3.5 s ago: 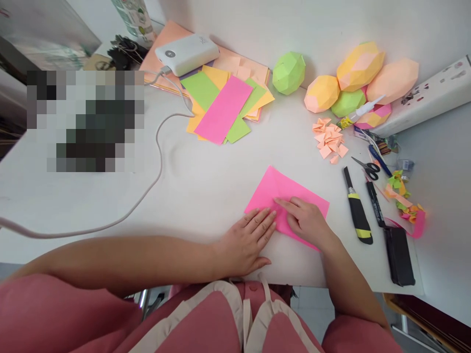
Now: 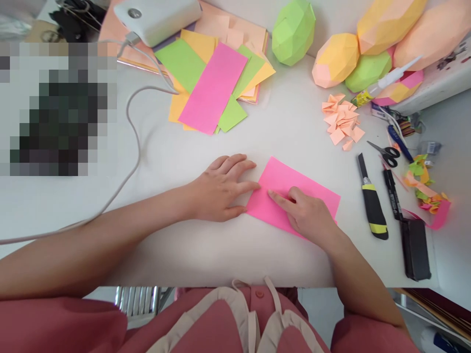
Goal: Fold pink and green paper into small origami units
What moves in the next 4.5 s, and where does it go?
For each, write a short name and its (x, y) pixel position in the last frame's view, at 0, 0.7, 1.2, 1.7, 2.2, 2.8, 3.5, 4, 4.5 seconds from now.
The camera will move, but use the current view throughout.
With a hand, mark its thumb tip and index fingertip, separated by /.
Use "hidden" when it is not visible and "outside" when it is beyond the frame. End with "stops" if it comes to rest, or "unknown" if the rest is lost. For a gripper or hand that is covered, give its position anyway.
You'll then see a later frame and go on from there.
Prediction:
pink paper sheet: (293, 199) (294, 203) (295, 204) (300, 203) (279, 218) (276, 216) (273, 217) stops
left hand: (244, 205)/(258, 187) (243, 204)/(258, 187) (244, 207)/(258, 187) (245, 211)/(256, 189) (246, 245)/(229, 238) (260, 247)/(278, 245) (255, 245)/(279, 244) (256, 246)/(277, 245) (257, 248)/(281, 255)
right hand: (290, 203)/(270, 191) (262, 219)/(250, 214) (266, 221)/(253, 216) (297, 222)/(300, 208) (326, 229)/(330, 215) (324, 231)/(323, 220) (324, 228)/(317, 222) stops

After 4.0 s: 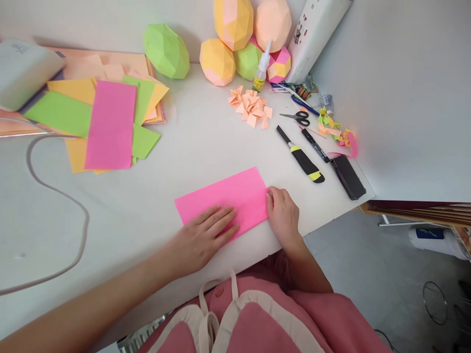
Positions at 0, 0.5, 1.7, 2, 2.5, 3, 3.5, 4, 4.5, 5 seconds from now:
left hand: (221, 239)/(239, 228) (223, 239)/(245, 233) (224, 242)/(239, 237) (222, 248)/(232, 241) (207, 251)/(226, 251) (205, 249)/(221, 254) (204, 249)/(223, 255) (201, 255)/(226, 261) (187, 249)/(212, 267) (203, 241)/(209, 257)
right hand: (270, 194)/(267, 193) (269, 193)/(268, 190) (248, 226)/(249, 224) (242, 230)/(252, 233) (234, 242)/(243, 242) (265, 224)/(272, 226) (290, 202)/(293, 205) (216, 254)/(230, 254) (273, 220)/(282, 222) (251, 193)/(244, 168)

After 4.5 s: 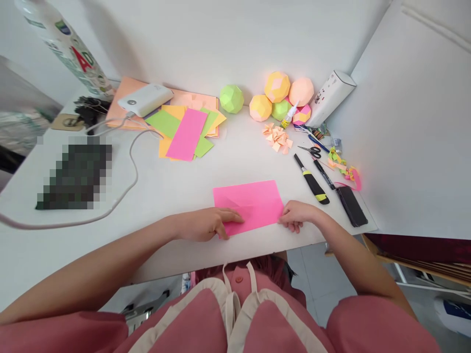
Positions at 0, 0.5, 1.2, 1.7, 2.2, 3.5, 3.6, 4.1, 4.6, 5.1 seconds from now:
pink paper sheet: (249, 207) (252, 207) (257, 203) (261, 215) (254, 204) (249, 201) stops
left hand: (215, 227)/(229, 247) (228, 223)/(230, 237) (226, 210)/(233, 190) (234, 224)/(244, 222) (228, 221)/(237, 219) (245, 239)/(245, 206) (245, 238)/(245, 205) (247, 246)/(247, 214) (246, 242)/(246, 211) (245, 241)/(245, 210)
right hand: (281, 224)/(289, 227) (266, 200)/(264, 180) (294, 215)/(288, 219) (286, 227)/(276, 223) (264, 219)/(262, 213) (258, 196)/(242, 192) (258, 196)/(242, 191) (257, 196)/(241, 190) stops

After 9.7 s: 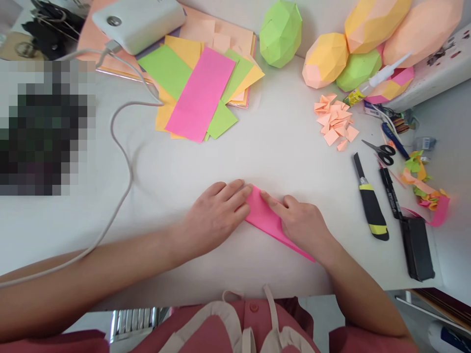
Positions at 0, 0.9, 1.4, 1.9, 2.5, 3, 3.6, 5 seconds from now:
pink paper sheet: (276, 222) (270, 237) (267, 245) (260, 245) stops
left hand: (238, 205)/(240, 210) (225, 240)/(223, 238) (234, 240)/(243, 240) (244, 251)/(270, 247) (247, 255)/(271, 244) (247, 254)/(267, 245) (257, 261)/(277, 250) (258, 261)/(279, 241)
right hand: (289, 210)/(263, 194) (315, 250)/(322, 236) (313, 257)/(311, 244) (312, 256)/(307, 237) (311, 256)/(308, 237) (310, 255)/(307, 238) (312, 256)/(307, 239) (325, 270)/(325, 250)

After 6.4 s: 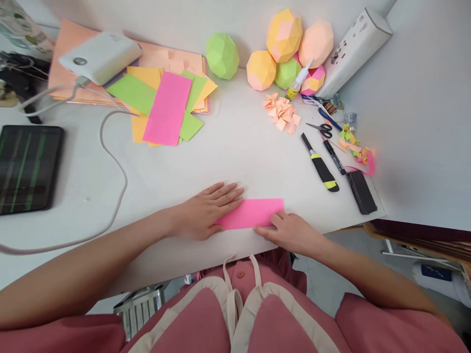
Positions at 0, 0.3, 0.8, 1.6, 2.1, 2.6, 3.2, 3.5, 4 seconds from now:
pink paper sheet: (242, 215) (243, 214) (245, 214) (251, 193) (256, 207) (250, 202) (233, 187) (250, 201) (250, 203)
left hand: (224, 224)/(245, 200) (224, 223)/(245, 200) (226, 221)/(245, 200) (230, 188)/(227, 185) (243, 187)/(234, 186) (234, 182)/(228, 184) (219, 170)/(212, 174) (235, 185)/(230, 187) (227, 192)/(230, 195)
right hand: (276, 230)/(257, 228) (291, 232)/(277, 227) (281, 228)/(275, 220) (280, 192)/(277, 193) (243, 185)/(241, 185) (244, 184)/(244, 186) (272, 163)/(269, 163) (243, 183)/(242, 191) (242, 184)/(244, 192)

